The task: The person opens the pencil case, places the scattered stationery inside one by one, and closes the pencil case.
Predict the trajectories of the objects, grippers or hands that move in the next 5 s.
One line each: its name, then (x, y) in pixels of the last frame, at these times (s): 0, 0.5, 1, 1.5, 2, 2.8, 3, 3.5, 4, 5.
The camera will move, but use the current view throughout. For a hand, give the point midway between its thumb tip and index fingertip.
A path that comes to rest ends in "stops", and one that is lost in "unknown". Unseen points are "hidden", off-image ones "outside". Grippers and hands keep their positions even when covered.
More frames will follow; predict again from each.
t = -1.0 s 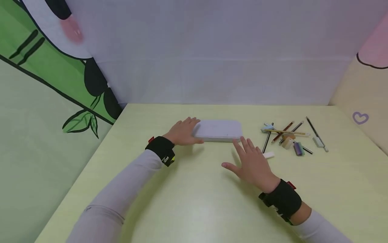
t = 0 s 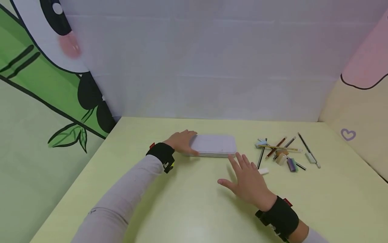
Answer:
white plastic pencil case: (212, 145) (212, 145) (213, 146) (213, 146) (211, 142) (213, 123) (217, 122) (221, 122) (228, 124) (237, 128)
left hand: (193, 143) (193, 144) (196, 145) (195, 145) (192, 142) (199, 131) (203, 132) (208, 133) (214, 136) (220, 141)

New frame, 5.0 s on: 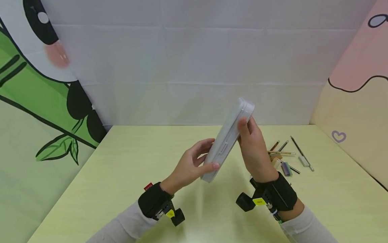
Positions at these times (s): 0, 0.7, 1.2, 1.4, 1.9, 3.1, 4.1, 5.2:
white plastic pencil case: (227, 140) (233, 144) (235, 150) (235, 151) (235, 150) (233, 150) (231, 150) (230, 149)
left hand: (212, 151) (219, 156) (222, 160) (222, 161) unknown
right hand: (231, 115) (234, 117) (235, 122) (236, 122) (237, 124) (243, 123) (253, 124) (261, 122)

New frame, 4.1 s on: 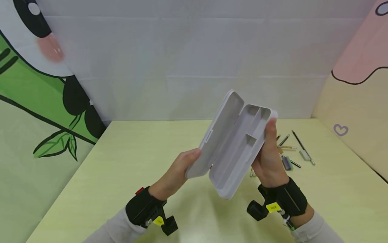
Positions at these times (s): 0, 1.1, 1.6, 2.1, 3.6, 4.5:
white plastic pencil case: (230, 144) (229, 143) (229, 144) (230, 146) (226, 152) (236, 143)
left hand: (202, 150) (195, 143) (193, 143) (191, 142) (188, 147) (198, 158)
right hand: (253, 117) (261, 116) (263, 117) (267, 118) (266, 121) (277, 125)

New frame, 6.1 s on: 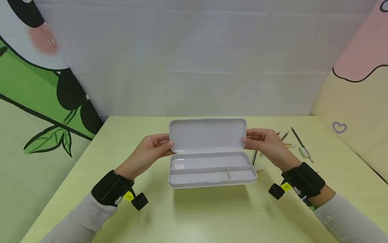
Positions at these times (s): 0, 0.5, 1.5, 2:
right hand: (236, 138) (227, 140) stops

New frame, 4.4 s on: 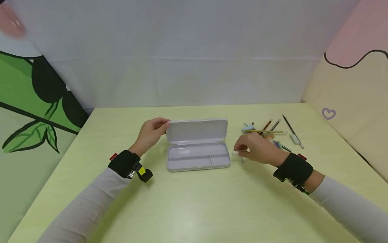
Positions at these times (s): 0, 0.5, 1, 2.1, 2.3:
white eraser: (237, 153) (217, 154) stops
right hand: (231, 154) (212, 153) (210, 157) (209, 156) (215, 151)

